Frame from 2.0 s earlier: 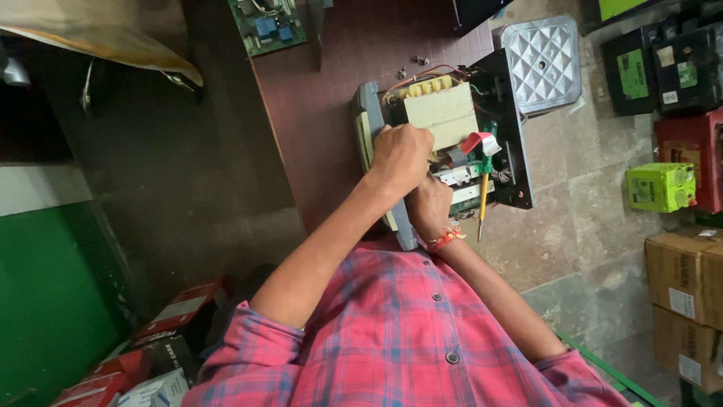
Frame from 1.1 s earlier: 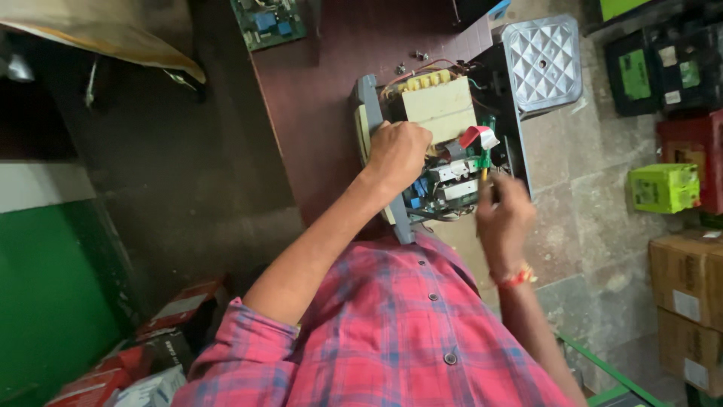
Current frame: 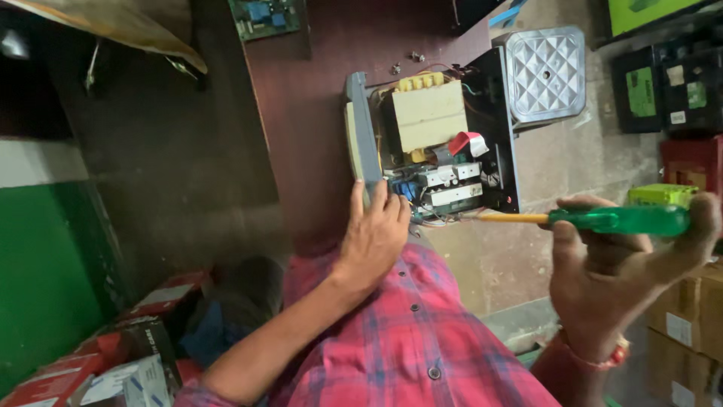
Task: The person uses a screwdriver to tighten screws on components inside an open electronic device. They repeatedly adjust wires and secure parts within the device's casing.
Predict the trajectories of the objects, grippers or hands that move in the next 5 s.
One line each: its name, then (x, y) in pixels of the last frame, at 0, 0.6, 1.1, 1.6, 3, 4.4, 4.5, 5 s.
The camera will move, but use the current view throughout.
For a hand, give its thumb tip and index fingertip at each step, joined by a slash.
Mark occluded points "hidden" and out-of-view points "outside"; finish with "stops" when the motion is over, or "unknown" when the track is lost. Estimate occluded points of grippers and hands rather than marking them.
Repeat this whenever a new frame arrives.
green-handled screwdriver with yellow shaft: (565, 219) (457, 174) (423, 178) (422, 172) (421, 172) (401, 169) (404, 169) (408, 173)
left hand: (399, 221)/(399, 199) (396, 223)/(397, 207) (395, 220)/(393, 204) (389, 217)/(391, 207) (388, 215)/(391, 204) (404, 175)/(402, 167) (394, 168)/(407, 164) (397, 180)/(406, 170)
right hand: (565, 235)/(689, 222) (460, 184)/(508, 169) (431, 192)/(458, 171) (432, 188)/(455, 167) (430, 190)/(449, 169) (422, 174)/(408, 154) (413, 177)/(416, 154) (410, 191)/(425, 159)

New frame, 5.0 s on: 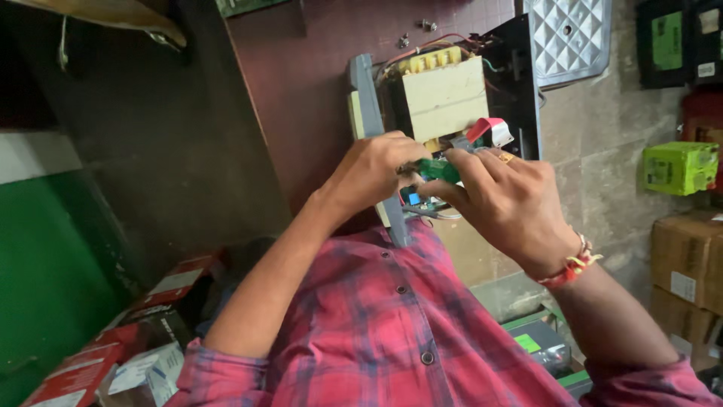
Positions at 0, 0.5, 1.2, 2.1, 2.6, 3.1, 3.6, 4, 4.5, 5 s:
green-handled screwdriver with yellow shaft: (424, 168) (422, 175) (425, 165) (430, 173) (426, 176) (415, 187) (451, 196) (484, 205) (531, 217) (553, 236)
left hand: (411, 175)/(421, 164) (416, 174)/(425, 163) (409, 170)/(439, 159) (416, 177)/(444, 160) (413, 172)/(433, 163) (404, 180)/(429, 169) (412, 178)/(425, 163) (405, 185)/(424, 173) (478, 214)/(503, 194) (535, 234)/(549, 209)
right hand: (428, 192)/(444, 157) (433, 196)/(436, 160) (449, 196)/(444, 164) (462, 208)/(451, 176) (431, 205)/(449, 184) (424, 197)/(441, 189) (401, 222)/(409, 203) (415, 186)/(411, 193) (660, 271)/(606, 253) (654, 280)/(605, 284)

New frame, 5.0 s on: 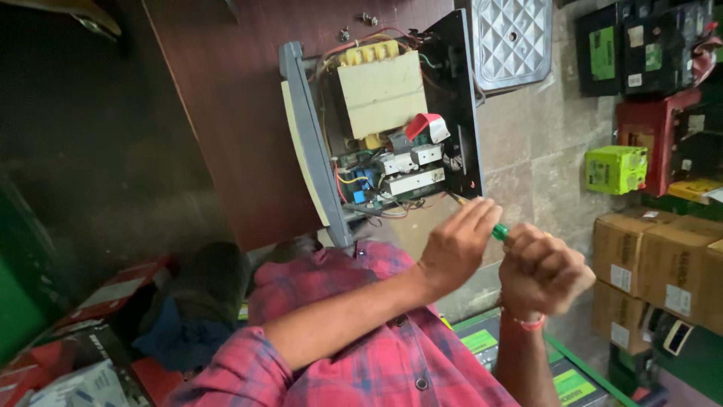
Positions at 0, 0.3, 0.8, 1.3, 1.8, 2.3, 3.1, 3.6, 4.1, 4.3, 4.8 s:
green-handled screwdriver with yellow shaft: (497, 231) (490, 228) (491, 227) (486, 215) (491, 213) (487, 214) (481, 214) (481, 208) (479, 209) (493, 215) (525, 199)
left hand: (482, 231)/(493, 205) (473, 232)/(484, 208) (470, 230)/(484, 210) (478, 230)/(480, 204) (475, 234)/(479, 201) (470, 218)/(477, 197) (470, 216)/(471, 197) (470, 211)/(473, 196) (467, 211)/(473, 195) (478, 217)/(485, 199) (492, 206)/(494, 184)
right hand: (587, 269)/(545, 277) (587, 264)/(538, 273) (586, 258)/(541, 271) (539, 224)/(542, 247) (591, 229)/(549, 252) (578, 223)/(530, 239) (576, 242)/(531, 241) (550, 215)/(527, 233) (510, 210)/(505, 217) (499, 240)/(517, 223) (546, 219)/(563, 191)

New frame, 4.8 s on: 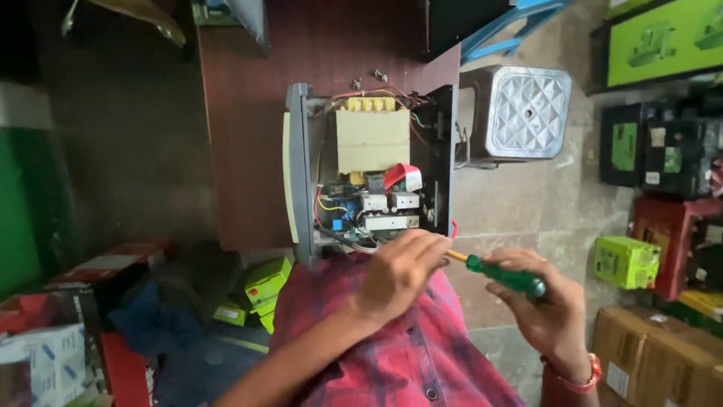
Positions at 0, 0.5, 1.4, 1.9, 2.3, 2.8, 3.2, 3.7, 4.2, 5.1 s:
green-handled screwdriver with yellow shaft: (471, 262) (500, 235) (447, 236) (436, 234) (453, 233) (435, 210) (429, 204) (429, 199) (436, 194) (420, 202)
black cable with white connector: (348, 242) (355, 241) (356, 241) (364, 240) (366, 241) (368, 241) hidden hidden hidden hidden
left hand: (440, 262)/(443, 240) (371, 254)/(368, 240) (360, 245)/(360, 229) (370, 236)/(372, 212) (361, 225)/(366, 211) (369, 234)/(368, 215) (370, 233)/(367, 221) (361, 195)/(373, 178) (352, 194)/(365, 176) (411, 212)/(419, 189)
right hand: (489, 287)/(505, 263) (524, 250)/(550, 229) (452, 259)/(471, 249) (441, 262)/(456, 253) (454, 260)/(475, 253) (445, 227)/(466, 211) (439, 215)/(455, 203) (438, 206)/(460, 192) (452, 198)/(469, 183) (411, 207)/(450, 215)

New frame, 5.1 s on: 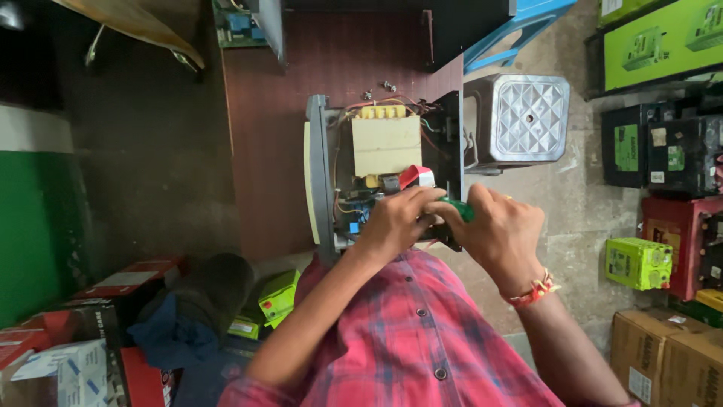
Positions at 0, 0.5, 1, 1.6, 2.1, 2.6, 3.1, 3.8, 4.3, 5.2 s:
green-handled screwdriver with yellow shaft: (444, 202) (426, 197) (430, 200) (425, 194) (439, 200) (441, 199) (444, 198) (579, 236) (532, 255) (570, 271)
left hand: (435, 213)/(442, 190) (431, 201)/(437, 187) (433, 206)/(440, 193) (429, 208)/(440, 194) (443, 215)/(439, 195) (445, 214)/(435, 192) (445, 211)/(439, 189) (376, 229)/(375, 217) (413, 259)/(400, 233) (417, 277)/(409, 267)
right hand: (436, 208)/(474, 213) (443, 211)/(462, 197) (440, 215)/(468, 207) (453, 230)/(467, 194) (468, 216)/(456, 206) (473, 213)/(463, 200) (461, 206)/(469, 204) (594, 255)/(591, 236) (546, 278)/(533, 266) (545, 300)/(551, 273)

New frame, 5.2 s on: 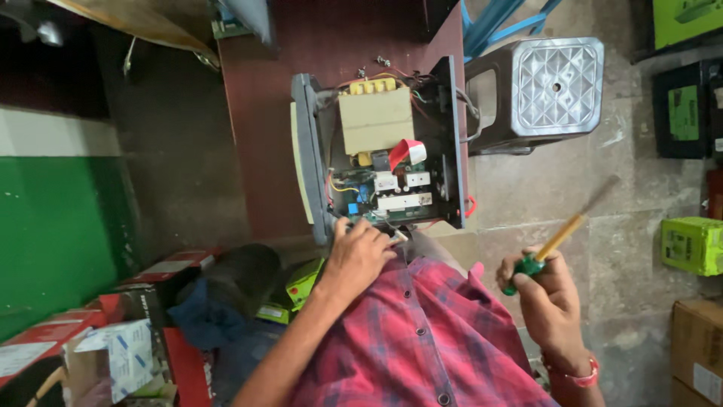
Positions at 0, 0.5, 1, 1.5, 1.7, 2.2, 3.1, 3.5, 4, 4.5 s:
green-handled screwdriver with yellow shaft: (547, 249) (505, 258) (482, 262) (465, 257) (460, 259) (459, 269) (398, 240) (409, 229) (374, 246) (365, 256)
black cable with white connector: (378, 230) (366, 235) (372, 234) (375, 233) (371, 234) (361, 244) (359, 257) (353, 262) (348, 266) (355, 266)
left hand: (393, 255)/(385, 245) (371, 265)/(371, 253) (371, 261)/(371, 250) (373, 252)/(371, 240) (370, 256)/(372, 244) (372, 261)/(367, 259) (365, 275)/(365, 266) (369, 284)/(364, 274) (361, 291)/(359, 280) (354, 293)/(355, 270)
right hand: (520, 279)/(526, 251) (474, 280)/(483, 269) (461, 276)/(470, 269) (447, 269)/(458, 265) (439, 268)/(446, 268) (436, 271)/(440, 271) (397, 240)/(397, 224) (399, 235)/(406, 230) (378, 252)/(375, 230) (369, 268)/(376, 255)

